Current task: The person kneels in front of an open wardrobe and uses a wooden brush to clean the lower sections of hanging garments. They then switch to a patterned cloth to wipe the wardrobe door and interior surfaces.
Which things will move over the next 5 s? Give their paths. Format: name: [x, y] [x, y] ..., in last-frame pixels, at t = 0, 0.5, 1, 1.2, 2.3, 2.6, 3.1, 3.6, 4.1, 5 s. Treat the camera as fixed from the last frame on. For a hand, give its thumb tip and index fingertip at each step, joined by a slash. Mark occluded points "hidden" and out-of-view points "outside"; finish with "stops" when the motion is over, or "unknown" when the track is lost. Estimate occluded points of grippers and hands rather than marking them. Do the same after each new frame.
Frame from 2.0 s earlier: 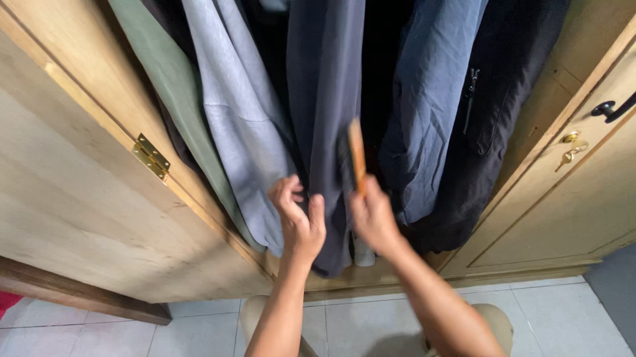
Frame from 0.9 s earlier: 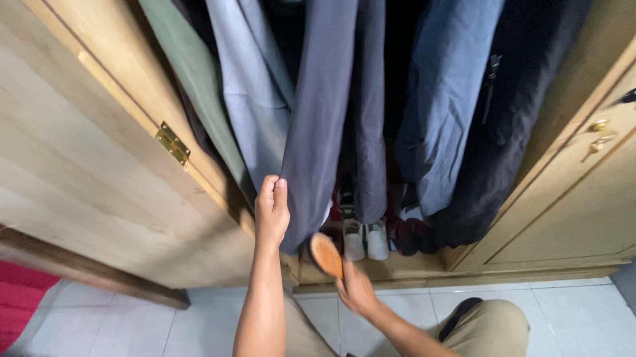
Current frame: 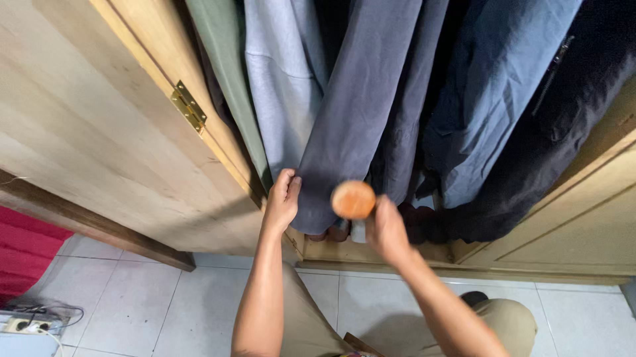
oval wooden brush: [354, 200] [328, 231] [334, 245] [370, 201] [405, 173] [404, 96] [417, 189] [392, 235] [396, 146] [386, 204]
purple-gray jacket: [366, 99] [367, 100] [363, 102] [362, 105] [365, 66] [355, 62] [359, 73] [355, 79] [344, 81] [346, 71]
left hand: [300, 178]/[300, 177] [299, 178]/[301, 179] [294, 176]/[297, 176] [293, 177]/[293, 172] [381, 140]/[362, 116] [378, 151]/[381, 134] [388, 155]/[374, 156] [369, 151]/[356, 158] [355, 155]/[346, 159] [358, 161]/[354, 145]
right hand: [373, 219]/[378, 205] [358, 240]/[360, 235] [359, 259]/[356, 248] [365, 223]/[371, 212] [397, 198]/[405, 193] [409, 145]/[421, 129] [411, 213]/[416, 204] [388, 247]/[392, 242] [391, 180]/[392, 175] [381, 222]/[383, 224]

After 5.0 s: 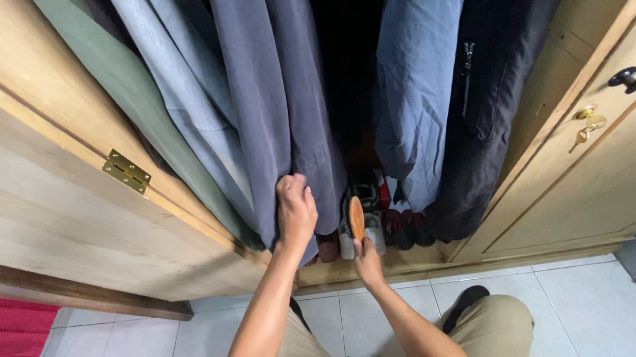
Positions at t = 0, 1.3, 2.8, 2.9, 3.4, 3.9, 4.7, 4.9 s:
oval wooden brush: [356, 219] [333, 148] [348, 236] [358, 245] [346, 217] [359, 193] [361, 154] [361, 141]
purple-gray jacket: [280, 109] [268, 111] [272, 116] [272, 117] [271, 118] [275, 113] [304, 104] [304, 104]
blue long-sleeved shirt: [415, 99] [415, 99] [415, 99] [415, 99] [415, 99] [415, 99] [415, 99] [440, 57]
left hand: [309, 188]/[302, 175] [298, 199]/[306, 178] [303, 216]/[303, 199] [302, 218]/[302, 201] [302, 220]/[301, 206] [347, 212]/[333, 205] [365, 180]/[362, 167] [367, 167]/[361, 150]
right hand: [354, 239]/[357, 240] [339, 184]/[343, 173] [348, 250]/[354, 248] [358, 256]/[363, 251] [346, 232]/[352, 236] [360, 219]/[367, 211] [408, 161]/[453, 131] [440, 137]/[459, 118]

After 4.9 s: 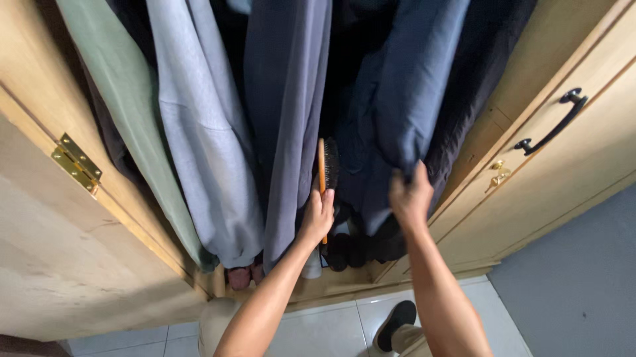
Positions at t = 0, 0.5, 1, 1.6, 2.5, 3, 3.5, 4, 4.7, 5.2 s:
oval wooden brush: [325, 167] [373, 113] [350, 161] [344, 168] [366, 159] [380, 171] [353, 218] [342, 205] [354, 184] [347, 209]
blue long-sleeved shirt: [402, 104] [421, 110] [416, 111] [415, 114] [423, 108] [422, 111] [420, 114] [417, 110] [407, 116] [401, 122]
left hand: [330, 191]/[323, 175] [373, 149]/[351, 123] [358, 187]/[337, 166] [352, 194]/[333, 178] [370, 185]/[353, 165] [374, 198]/[359, 176] [349, 242]/[339, 218] [345, 227]/[332, 206] [359, 214]/[345, 191] [349, 230]/[336, 208]
right hand: [397, 169]/[412, 156] [439, 181]/[436, 165] [438, 179]/[436, 164] [435, 181]/[435, 168] [436, 181]/[436, 173] [438, 180]/[438, 171] [434, 183]/[435, 173] [429, 186]/[431, 179] [405, 207]/[407, 198] [405, 208]/[405, 202]

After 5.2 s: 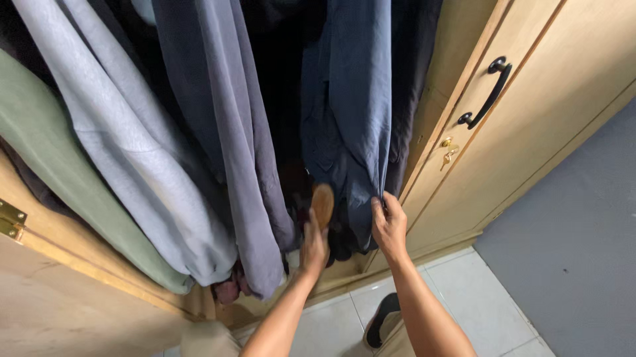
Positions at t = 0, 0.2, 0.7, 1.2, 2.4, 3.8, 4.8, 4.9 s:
oval wooden brush: [322, 206] [321, 181] [321, 223] [348, 217] [350, 229] [310, 219] [330, 216] [338, 184]
blue long-sleeved shirt: [353, 114] [356, 116] [351, 116] [333, 107] [352, 118] [342, 118] [360, 123] [361, 124]
left hand: [327, 227]/[310, 207] [329, 206]/[309, 187] [324, 251]/[310, 230] [348, 248]/[326, 220] [338, 229]/[335, 217] [320, 244]/[320, 245] [328, 240]/[314, 218] [332, 212]/[317, 189]
right hand: [374, 199]/[375, 192] [376, 198]/[376, 192] [364, 207]/[366, 199] [348, 245]/[346, 232] [366, 247]/[377, 245] [346, 200]/[366, 181] [383, 198]/[370, 186] [383, 198]/[368, 188]

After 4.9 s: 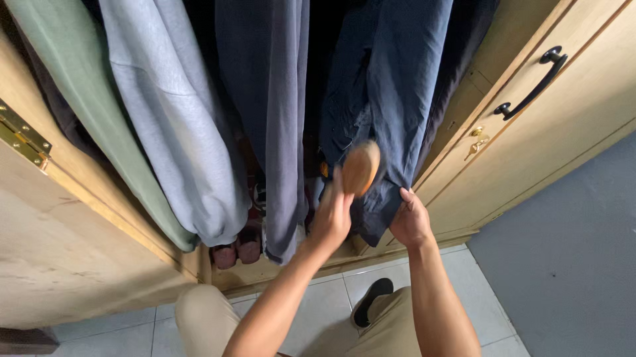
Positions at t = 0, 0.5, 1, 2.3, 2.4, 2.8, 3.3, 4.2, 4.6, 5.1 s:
oval wooden brush: [360, 169] [355, 242] [348, 247] [348, 219] [353, 194] [337, 236] [352, 210] [339, 234] [391, 235] [424, 211]
blue long-sleeved shirt: [390, 109] [387, 107] [391, 110] [369, 109] [370, 106] [374, 105] [374, 103] [360, 102] [360, 102] [365, 88]
left hand: [350, 197]/[338, 172] [330, 253]/[336, 232] [326, 254]/[332, 230] [341, 233]/[334, 216] [343, 216]/[335, 195] [329, 257]/[324, 234] [334, 234]/[335, 206] [336, 254]/[325, 233] [365, 271]/[367, 242] [396, 162]/[366, 147]
right hand: [402, 189]/[386, 177] [418, 177]/[391, 168] [421, 173]/[384, 170] [383, 182]/[373, 181] [385, 181]/[374, 183] [389, 182]/[380, 191] [389, 173]/[386, 189] [379, 237]/[375, 228] [374, 251]/[364, 247] [417, 234]/[428, 211]

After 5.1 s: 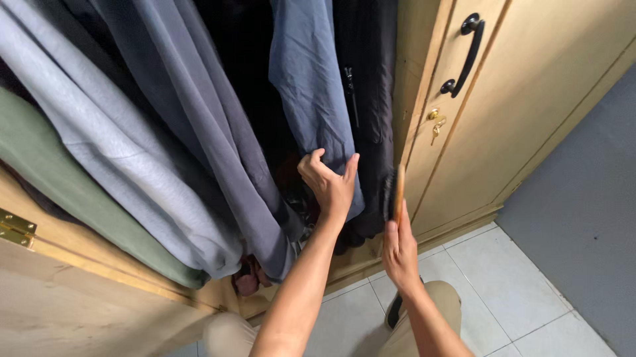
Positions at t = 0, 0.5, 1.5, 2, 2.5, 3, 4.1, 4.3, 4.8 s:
oval wooden brush: [396, 196] [342, 144] [338, 174] [356, 138] [354, 239] [330, 249] [348, 193] [337, 171] [359, 133]
blue long-sleeved shirt: [313, 94] [308, 98] [308, 111] [305, 112] [296, 117] [300, 113] [284, 112] [294, 109] [295, 103]
left hand: [356, 156]/[323, 149] [313, 171]/[314, 167] [310, 191]/[319, 183] [302, 192]/[313, 180] [290, 190]/[298, 175] [321, 196]/[308, 170] [285, 183]/[264, 175] [320, 186]/[317, 180] [329, 175]/[318, 153]
right hand: [392, 220]/[401, 196] [350, 177]/[362, 150] [343, 203]/[356, 176] [360, 173]/[373, 147] [357, 261]/[365, 240] [333, 272]/[346, 247] [350, 218]/[362, 197] [340, 199]/[351, 179] [358, 167]/[374, 144]

